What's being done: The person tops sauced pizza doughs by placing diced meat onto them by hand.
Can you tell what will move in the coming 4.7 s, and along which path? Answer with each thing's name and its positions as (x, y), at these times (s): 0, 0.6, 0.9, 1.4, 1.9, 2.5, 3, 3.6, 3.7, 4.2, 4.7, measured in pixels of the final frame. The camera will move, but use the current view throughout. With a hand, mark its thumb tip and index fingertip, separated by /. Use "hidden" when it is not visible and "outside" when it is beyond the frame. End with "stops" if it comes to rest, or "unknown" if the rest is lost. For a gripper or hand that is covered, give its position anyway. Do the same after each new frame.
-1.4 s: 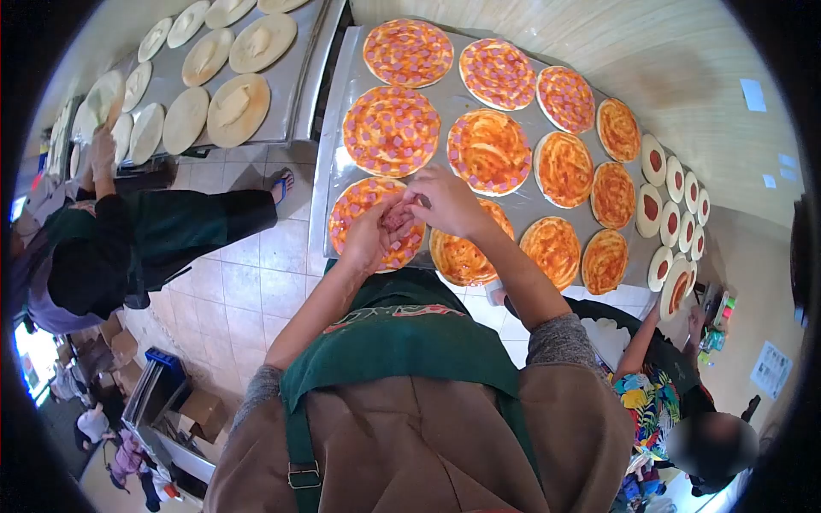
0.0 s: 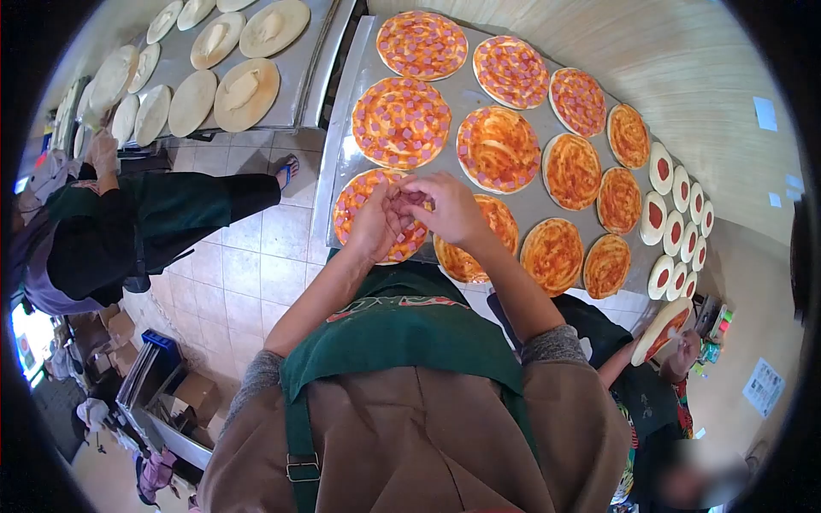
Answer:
handful of diced pink meat: (403, 208) (406, 217) (398, 224) (389, 220) (383, 219) (379, 220) (378, 226) (377, 228) (378, 228) (376, 229) (394, 227)
left hand: (383, 179)/(414, 181) (400, 195)/(420, 192) (391, 202)/(409, 199) (380, 202)/(396, 199) (377, 202)/(395, 198) (371, 205)/(388, 202) (367, 210)/(385, 207) (368, 214)/(386, 209) (368, 214)/(386, 209) (366, 214)/(384, 209) (380, 209)/(405, 205)
right hand: (411, 204)/(408, 186) (461, 173)/(454, 170) (503, 113)/(502, 112) (505, 110)/(512, 101) (524, 106)/(525, 107) (521, 109)/(524, 109) (529, 121)/(530, 121) (514, 109)/(518, 109) (509, 107)/(515, 107) (506, 138)/(504, 138) (490, 163)/(496, 163)

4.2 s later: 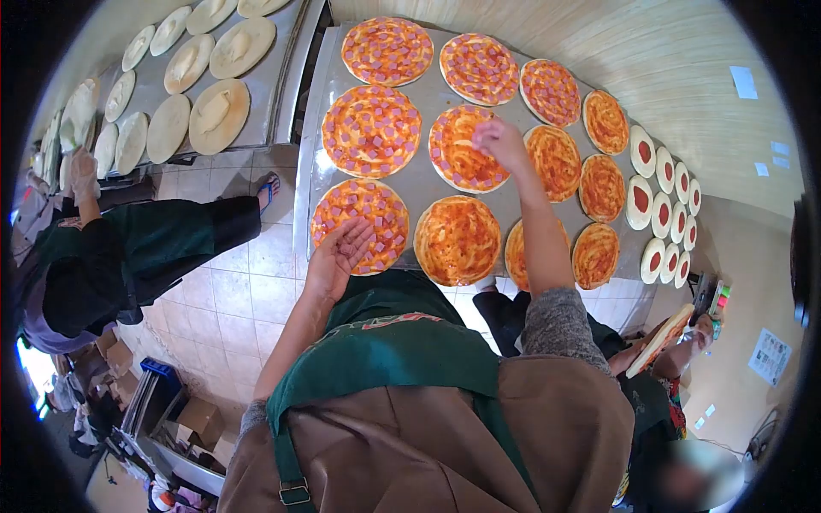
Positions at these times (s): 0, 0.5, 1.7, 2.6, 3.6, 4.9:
handful of diced pink meat: (351, 240) (368, 236) (391, 243) (366, 246) (397, 241) (394, 239)
left hand: (339, 226)/(358, 220) (352, 220)/(377, 213) (398, 227)/(407, 223) (367, 229)/(379, 224) (406, 228)/(410, 228) (367, 201)/(398, 203)
right hand: (478, 136)/(476, 136) (464, 163)/(470, 162) (416, 227)/(414, 222) (486, 162)/(487, 164) (415, 221)/(412, 217) (405, 229)/(409, 219)

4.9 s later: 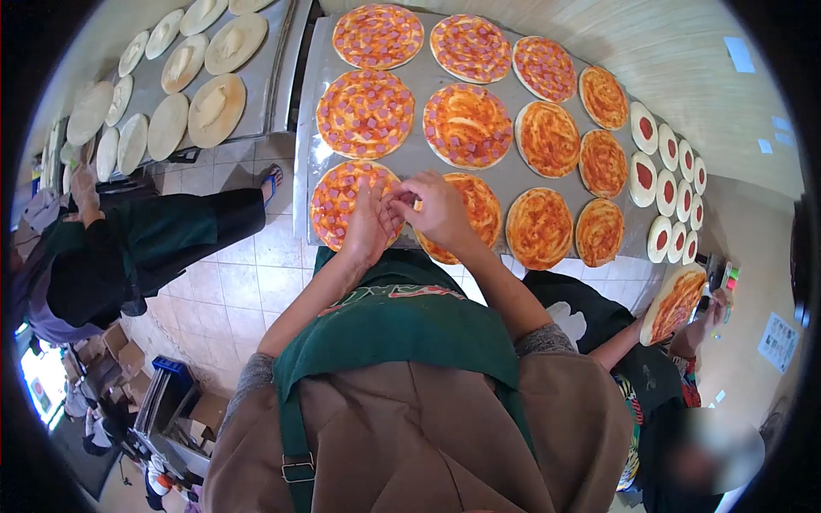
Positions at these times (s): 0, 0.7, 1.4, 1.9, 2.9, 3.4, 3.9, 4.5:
handful of diced pink meat: (389, 214) (379, 222) (370, 220) (382, 220) (455, 116) (471, 119) hidden hidden
left hand: (359, 178)/(392, 179) (355, 194)/(389, 197) (338, 198)/(376, 192) (340, 192)/(370, 182) (295, 224)/(328, 208) (291, 229)/(324, 214) (292, 249)/(312, 235) (264, 289)/(277, 276)
right hand: (398, 203)/(402, 194) (502, 120)/(503, 120) (486, 103)/(490, 102) (394, 215)/(392, 205) (451, 116)/(454, 116) (470, 117)/(477, 119) (459, 260)/(464, 258) (422, 217)/(428, 219)

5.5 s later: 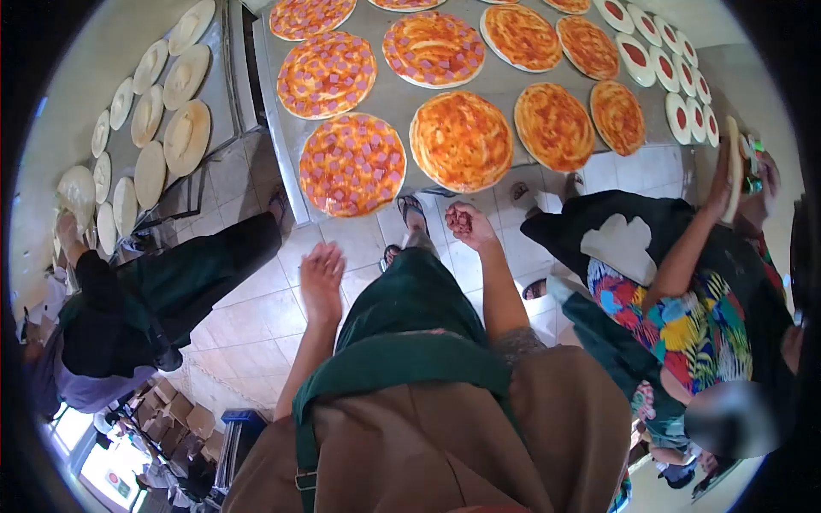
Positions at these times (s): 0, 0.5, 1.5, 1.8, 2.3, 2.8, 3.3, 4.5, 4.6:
handful of diced pink meat: (459, 221) (393, 152) (388, 74) (389, 88) (372, 92) (348, 111) (335, 113) (329, 118) (331, 119)
left hand: (303, 261)/(322, 247) (378, 132)/(401, 127) (373, 63)/(384, 55) (372, 73)/(383, 67) (356, 77)/(366, 72) (332, 98)/(343, 91) (320, 101)/(332, 92) (312, 104)/(328, 96) (314, 105)/(329, 96)
right hand: (460, 206)/(455, 216) (387, 142)/(388, 134) (408, 41)/(397, 50) (391, 60)/(395, 55) (433, 16)/(425, 21) (411, 22)/(415, 27) (408, 20)/(414, 19) (433, 11)/(435, 10) (426, 17)/(426, 15)

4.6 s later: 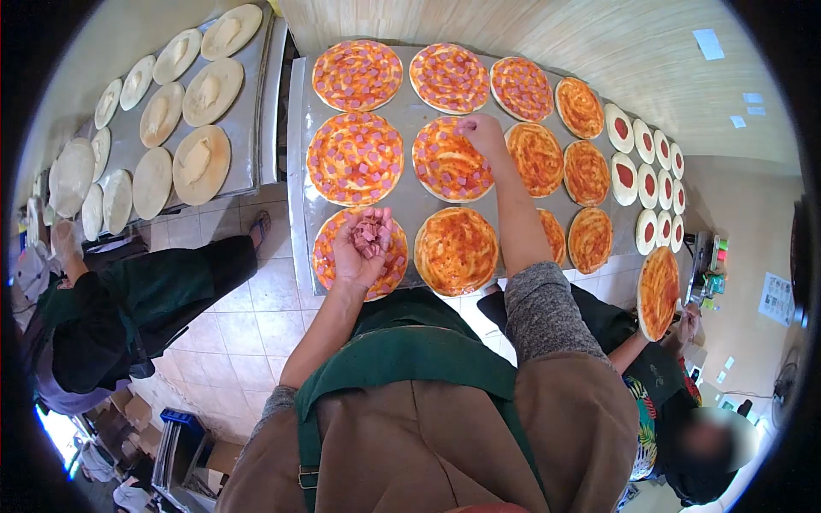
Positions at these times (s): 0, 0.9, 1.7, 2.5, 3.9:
right hand: (462, 130)/(462, 127) (472, 131)/(474, 130) (465, 119)/(476, 121) (457, 162)/(457, 164) (473, 156)/(469, 153)

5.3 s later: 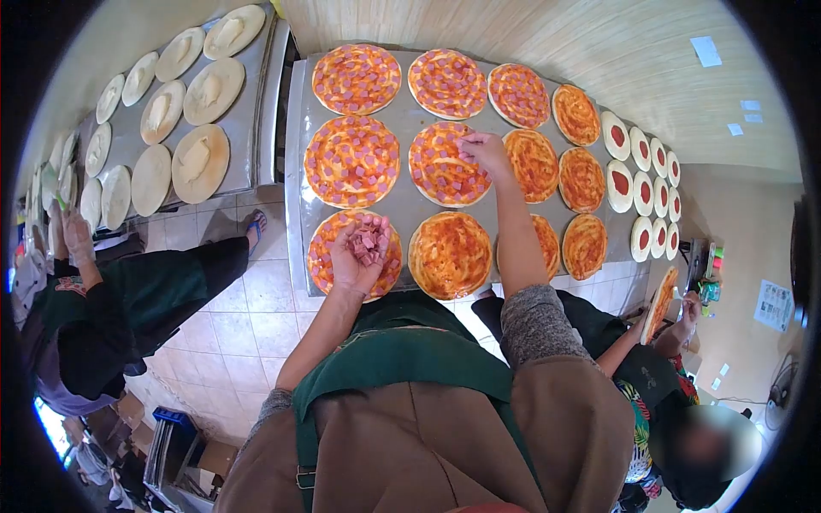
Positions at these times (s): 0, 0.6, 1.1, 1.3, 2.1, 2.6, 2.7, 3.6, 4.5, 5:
handful of diced pink meat: (366, 240) (366, 239) (339, 206) (332, 203) (328, 230) (347, 226) (357, 222) (381, 234) (373, 239) (374, 239)
left hand: (353, 221)/(367, 218) (354, 220)/(367, 219) (325, 189)/(339, 180) (318, 187)/(332, 177) (313, 213)/(326, 204) (332, 210)/(344, 202) (343, 204)/(358, 196) (371, 214)/(385, 212) (361, 216)/(377, 214) (361, 219)/(376, 216)
right hand: (459, 143)/(459, 142) (471, 145)/(470, 147) (479, 152)/(479, 154) (478, 163)/(476, 162) (468, 170)/(465, 166) (434, 176)/(433, 175) (395, 210)/(395, 203) (462, 166)/(460, 168) (468, 159)/(471, 160) (486, 159)/(482, 155)

